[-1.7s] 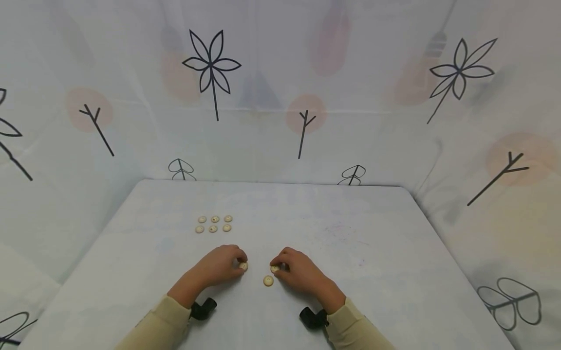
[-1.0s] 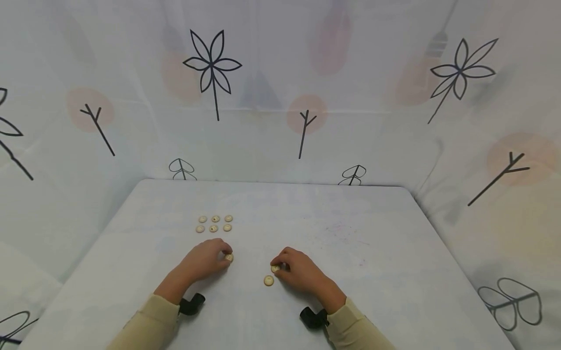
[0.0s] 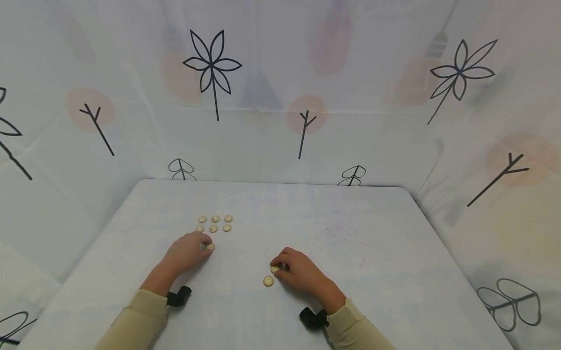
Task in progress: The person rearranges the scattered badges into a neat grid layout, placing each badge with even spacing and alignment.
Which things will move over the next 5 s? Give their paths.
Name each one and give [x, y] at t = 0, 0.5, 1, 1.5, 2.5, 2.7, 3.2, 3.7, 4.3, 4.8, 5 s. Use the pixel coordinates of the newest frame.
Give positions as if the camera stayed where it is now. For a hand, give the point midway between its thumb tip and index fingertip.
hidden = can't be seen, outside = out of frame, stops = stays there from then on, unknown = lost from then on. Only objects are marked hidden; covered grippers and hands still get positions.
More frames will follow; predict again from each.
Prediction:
round cream badge: [210, 247] [205, 244] [198, 241] stops
left hand: [218, 250] [212, 247] [206, 243] [203, 241] [206, 243] [209, 244] [218, 248] [232, 257] [251, 267] [264, 275] [269, 277]

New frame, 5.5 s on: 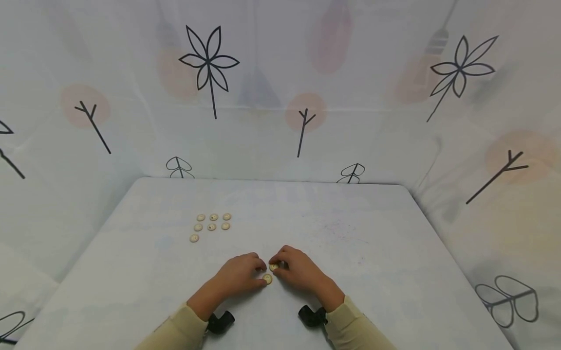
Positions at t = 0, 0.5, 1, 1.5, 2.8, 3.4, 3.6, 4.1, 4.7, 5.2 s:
round cream badge: [267, 278] [268, 279] [267, 278] [267, 276] [254, 265] [245, 260] [241, 258] [233, 251] [224, 245] [216, 242]
left hand: [274, 280] [278, 283] [279, 282] [277, 280] [263, 268] [254, 262] [251, 260] [242, 253] [232, 248] [224, 244]

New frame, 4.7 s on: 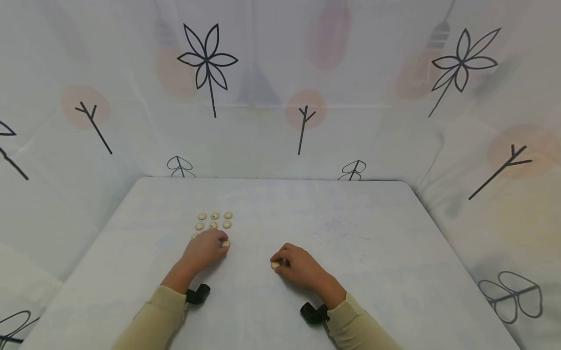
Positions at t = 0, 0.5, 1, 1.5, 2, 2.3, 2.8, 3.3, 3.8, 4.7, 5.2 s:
round cream badge: [225, 244] [218, 241] [214, 238] [211, 237] stops
round cream badge: [275, 264] [275, 265] [275, 265] [275, 265] [276, 265] [275, 265] [275, 265] [275, 264] [274, 264] [266, 258] [259, 252]
left hand: [233, 246] [226, 243] [222, 241] [218, 239] stops

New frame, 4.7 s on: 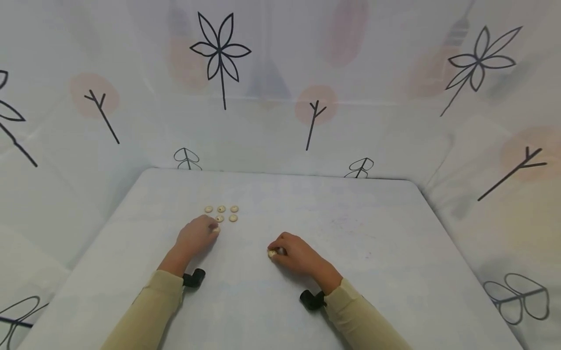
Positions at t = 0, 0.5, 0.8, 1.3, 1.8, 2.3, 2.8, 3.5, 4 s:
round cream badge: [273, 253] [266, 246] [260, 244] [251, 240] [243, 236] [235, 232] [230, 229] stops
right hand: [278, 254] [271, 248] [266, 246] [256, 242] [247, 238] [240, 232] [236, 229] stops

